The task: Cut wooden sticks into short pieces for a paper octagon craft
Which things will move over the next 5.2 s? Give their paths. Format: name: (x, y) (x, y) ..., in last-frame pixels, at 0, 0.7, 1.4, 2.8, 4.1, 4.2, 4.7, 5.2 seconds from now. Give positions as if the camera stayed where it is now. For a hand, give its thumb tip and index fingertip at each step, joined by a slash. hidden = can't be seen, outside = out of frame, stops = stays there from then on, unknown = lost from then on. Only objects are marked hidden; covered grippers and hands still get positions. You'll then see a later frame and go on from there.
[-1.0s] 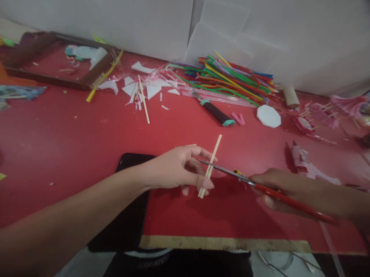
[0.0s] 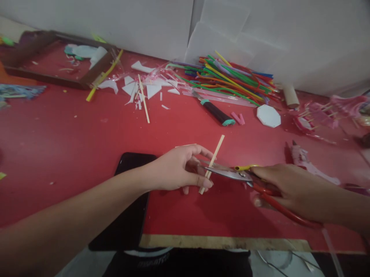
red and yellow handled scissors: hidden (245, 172) (244, 173) (244, 175) (255, 143) (256, 140) (228, 154) (227, 154)
thin wooden stick: (213, 163) (214, 160) (210, 162) (209, 156) (259, 97) (263, 92) (212, 124) (210, 128)
short wooden stick piece: (206, 182) hidden hidden (201, 174) hidden hidden hidden hidden
left hand: (216, 186)/(213, 164) (201, 168)/(208, 158) (200, 172)/(198, 173) (209, 177)/(206, 176) (180, 141)/(184, 141) (181, 141)/(184, 139) (200, 143)/(195, 138) (200, 142)/(195, 141)

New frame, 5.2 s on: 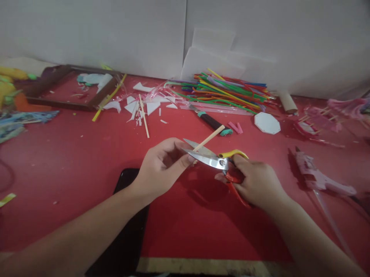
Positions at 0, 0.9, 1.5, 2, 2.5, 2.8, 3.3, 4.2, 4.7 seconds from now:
red and yellow handled scissors: (227, 165) (224, 173) (226, 163) (227, 162) (228, 160) (227, 160) (228, 160) (225, 163) (221, 167)
thin wooden stick: (204, 142) (215, 161) (198, 145) hidden hidden hidden hidden hidden hidden
left hand: (195, 156)/(191, 155) (194, 170)/(198, 170) (196, 157)/(199, 163) (196, 157)/(196, 159) (188, 152)/(185, 165) (189, 162)/(181, 173) (193, 164)/(188, 163) (187, 143)/(187, 149) (188, 149)/(189, 158)
right hand: (218, 172)/(233, 171) (227, 187)/(232, 180) (227, 174)/(234, 175) (228, 174)/(235, 173) (229, 171)/(232, 171) (230, 171)/(233, 171) (230, 170)/(234, 171) (218, 172)/(228, 170) (213, 175)/(227, 175)

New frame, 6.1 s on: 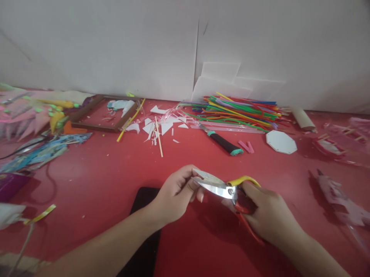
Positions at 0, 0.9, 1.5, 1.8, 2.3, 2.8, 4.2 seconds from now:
red and yellow handled scissors: (235, 193) (235, 191) (236, 195) (237, 196) (236, 191) (240, 181) (238, 170)
left hand: (204, 177)/(202, 187) (205, 176)/(200, 183) (203, 180)/(201, 188) (204, 181)/(202, 189) (204, 178)/(199, 188) (192, 163)/(196, 164) (188, 160)/(184, 158)
right hand: (230, 198)/(244, 203) (228, 198)/(244, 199) (228, 201)/(244, 203) (228, 200)/(246, 205) (230, 195)/(246, 202) (233, 187)/(243, 188) (244, 181)/(244, 172)

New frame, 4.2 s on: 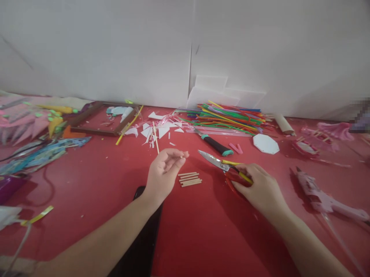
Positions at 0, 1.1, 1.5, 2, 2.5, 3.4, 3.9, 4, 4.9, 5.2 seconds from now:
long wooden chopstick: hidden hidden hidden hidden hidden (202, 166) (183, 167) (185, 165) (188, 156) (189, 156)
long wooden chopstick: hidden hidden hidden hidden hidden (208, 163) (185, 164) (187, 161) (188, 154) (189, 154)
left hand: (184, 158)/(180, 157) (192, 166)/(189, 175) (192, 165)/(187, 178) (193, 166)/(188, 178) (190, 160)/(187, 173) (190, 166)/(194, 169) (176, 154)/(183, 154) (175, 150)/(181, 153) (159, 145)/(164, 143) (160, 145)/(164, 143)
right hand: (234, 178)/(235, 171) (274, 121)/(273, 126) unknown

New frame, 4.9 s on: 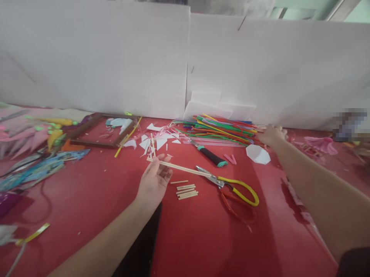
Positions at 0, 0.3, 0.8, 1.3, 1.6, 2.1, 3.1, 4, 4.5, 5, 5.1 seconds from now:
red and yellow handled scissors: (225, 185) (225, 185) (225, 185) (225, 185) (225, 185) (225, 185) (232, 175) (236, 169) (230, 179) stops
long wooden chopstick: (184, 169) (185, 169) (199, 149) (201, 155) (183, 183) (190, 168) (186, 181) (180, 167) (165, 156) (163, 145) (151, 146)
long wooden chopstick: (185, 168) (186, 168) (199, 147) (218, 154) stops
left hand: (157, 159)/(162, 157) (158, 159)/(162, 157) (169, 160)/(171, 157) (178, 168)/(179, 166) (199, 196)/(198, 198) (189, 178)/(186, 191) (186, 177)/(193, 185) (183, 169)/(185, 176) (174, 166)/(172, 159) (176, 164)/(175, 164) (168, 160)/(167, 160)

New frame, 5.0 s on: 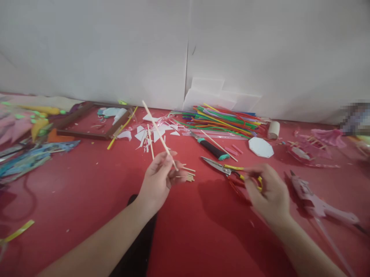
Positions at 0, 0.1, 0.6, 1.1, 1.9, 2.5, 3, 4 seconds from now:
long wooden chopstick: (160, 136) (146, 137) (145, 136) (182, 151) (203, 170) (207, 175) (201, 167) (210, 177)
short wooden stick piece: hidden hidden (185, 168) (205, 176) (203, 194) (204, 193) (201, 190) (203, 193)
left hand: (175, 157)/(174, 157) (166, 153)/(165, 152) (169, 157)/(166, 151) (192, 177)/(194, 171) (197, 197)/(203, 201) (201, 198)/(204, 196) (201, 193)/(202, 193) (204, 198)/(202, 198)
right hand: (245, 176)/(241, 174) (230, 176)/(227, 175) (190, 167)/(189, 171) (209, 183)/(204, 180) (203, 199)/(201, 201) (204, 198)/(200, 202) (200, 197)/(197, 201) (205, 199)/(200, 203)

